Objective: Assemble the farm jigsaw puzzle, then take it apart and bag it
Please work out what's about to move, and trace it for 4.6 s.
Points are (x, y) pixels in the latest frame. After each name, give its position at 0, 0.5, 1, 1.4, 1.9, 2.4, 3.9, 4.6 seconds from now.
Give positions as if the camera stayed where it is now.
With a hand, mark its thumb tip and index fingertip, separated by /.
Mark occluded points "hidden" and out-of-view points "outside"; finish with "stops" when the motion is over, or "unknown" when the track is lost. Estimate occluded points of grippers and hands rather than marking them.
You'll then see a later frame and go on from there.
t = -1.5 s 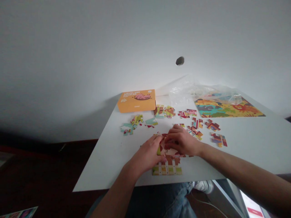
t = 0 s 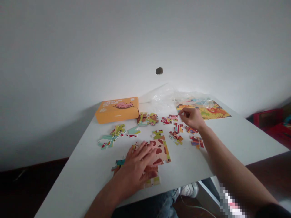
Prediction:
green pasture puzzle piece: (119, 129) (119, 129) (119, 129) (120, 131) (131, 130) (153, 137) (160, 159) (172, 161)
left hand: (155, 173)/(159, 150) (150, 177)/(156, 150) (130, 148)/(131, 138) (121, 135)/(122, 130) (132, 134)/(132, 124) (145, 156)/(146, 139) (155, 153)/(157, 147) (147, 154)/(150, 155)
right hand: (182, 116)/(179, 116) (178, 117)/(177, 113) (174, 118)/(173, 112) (173, 118)/(172, 113) (157, 126)/(156, 125) (155, 134)/(154, 136) (158, 152)/(161, 150) (171, 154)/(172, 152)

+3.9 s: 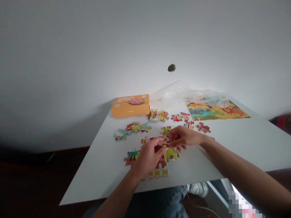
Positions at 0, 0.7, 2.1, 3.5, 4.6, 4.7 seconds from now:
partly assembled cow puzzle: (159, 163) (159, 163) (159, 163) (157, 157) stops
green pasture puzzle piece: (171, 153) (183, 157) (158, 132) (161, 131) (160, 134) (160, 134)
green and white puzzle piece: (136, 128) (136, 128) (136, 128) (136, 128) (147, 124) (159, 131)
left hand: (166, 147)/(168, 142) (158, 148)/(161, 149) (155, 134)/(158, 131) (159, 137)/(164, 135) (143, 124)/(146, 123) (153, 128)/(157, 129)
right hand: (170, 147)/(173, 145) (182, 151)/(183, 149) (170, 130)/(165, 126) (169, 132)/(165, 129) (166, 123)/(163, 123) (164, 127)/(159, 121)

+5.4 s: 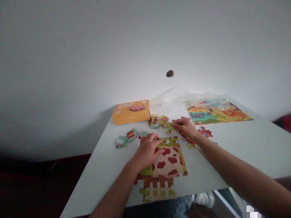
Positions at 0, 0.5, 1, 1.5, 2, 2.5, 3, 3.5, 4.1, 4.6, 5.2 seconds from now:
green and white puzzle piece: (170, 128) (153, 141) (154, 145) (153, 144) stops
teal puzzle piece with red roof: (144, 134) (144, 134) (144, 134) (144, 134) (144, 133) (143, 135) (138, 136) (140, 140) (141, 144) (140, 143) (139, 136)
left hand: (162, 151)/(165, 140) (150, 140)/(151, 137) (150, 144)/(150, 141) (146, 141)/(147, 137) (143, 137)/(143, 126) (143, 140)/(144, 131) (136, 131)/(137, 131) (138, 135)/(141, 135) (147, 147)/(149, 138) (145, 147)/(146, 134) (139, 139)/(143, 132)
right hand: (171, 125)/(174, 129) (161, 139)/(160, 138) (163, 147)/(158, 147) (161, 151)/(157, 150) (163, 146)/(159, 144) (169, 150)/(162, 138) (168, 150)/(163, 136) (168, 148)/(165, 135) (169, 149)/(165, 135) (169, 148)/(165, 135) (166, 126)/(164, 117)

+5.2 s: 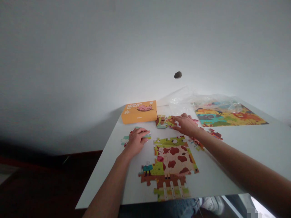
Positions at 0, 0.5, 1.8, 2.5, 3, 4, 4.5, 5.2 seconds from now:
red barn puzzle piece: (171, 123) (171, 124) (150, 148) (146, 146) (146, 147) (148, 149) stops
left hand: (146, 139)/(151, 132) (149, 137)/(154, 131) (149, 147)/(150, 147) (142, 146)/(145, 144) (143, 146)/(145, 145) (146, 140)/(147, 132) (146, 136)/(149, 131) (144, 136)/(143, 129)
right hand: (173, 127)/(171, 118) (183, 121)/(181, 116) (165, 142)/(166, 143) (166, 142)/(166, 143) (165, 143)/(163, 142) (166, 153)/(159, 151) (175, 136)/(174, 136) (198, 128)/(199, 124)

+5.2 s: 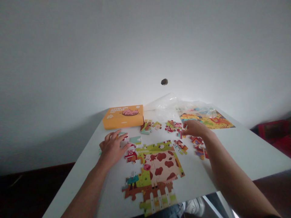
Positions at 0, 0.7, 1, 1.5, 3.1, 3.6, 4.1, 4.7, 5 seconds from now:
brown puzzle piece with pink pig: hidden hidden hidden (147, 129) hidden hidden (148, 127) (152, 139) (154, 143)
yellow-green puzzle piece: (156, 126) hidden hidden hidden (157, 127) (158, 128) (158, 145) hidden hidden
teal and green puzzle piece: (145, 131) (145, 131) (149, 133) hidden (157, 138) stops
left hand: (129, 142)/(127, 135) (118, 148)/(116, 136) (118, 145)/(116, 132) (121, 147)/(123, 137) unknown
right hand: (182, 133)/(183, 129) (152, 143)/(149, 136) (155, 137)/(155, 137) (154, 140)/(151, 134) (160, 130)/(159, 123) (159, 125)/(159, 126) (159, 141)/(156, 140) (154, 139)/(152, 142) (155, 139)/(153, 140)

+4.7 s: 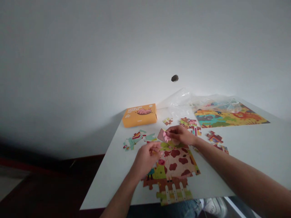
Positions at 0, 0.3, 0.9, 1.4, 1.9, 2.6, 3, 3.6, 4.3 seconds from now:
brown puzzle piece with pink pig: (164, 136) (167, 140) (138, 167) (131, 159) stops
yellow-green puzzle piece: hidden hidden hidden (175, 139) (165, 145) (125, 154) (125, 154) (127, 153) (122, 155)
pink and green puzzle piece: hidden hidden hidden hidden hidden (193, 122) (193, 120) (166, 141) (127, 155)
left hand: (164, 153)/(163, 146) (169, 196)/(169, 155) (139, 166)/(140, 166) (128, 159)/(130, 152) (146, 162)/(147, 151) (122, 151)/(123, 148) (123, 152)/(123, 149) (132, 151)/(131, 146) (120, 155)/(123, 149)
right hand: (166, 135)/(165, 138) (168, 136)/(166, 137) (170, 133)/(166, 134) (174, 143)/(174, 136) (167, 140)/(167, 136) (196, 119)/(195, 116) (191, 123)/(193, 119) (166, 140)/(166, 142) (183, 131)/(187, 122)

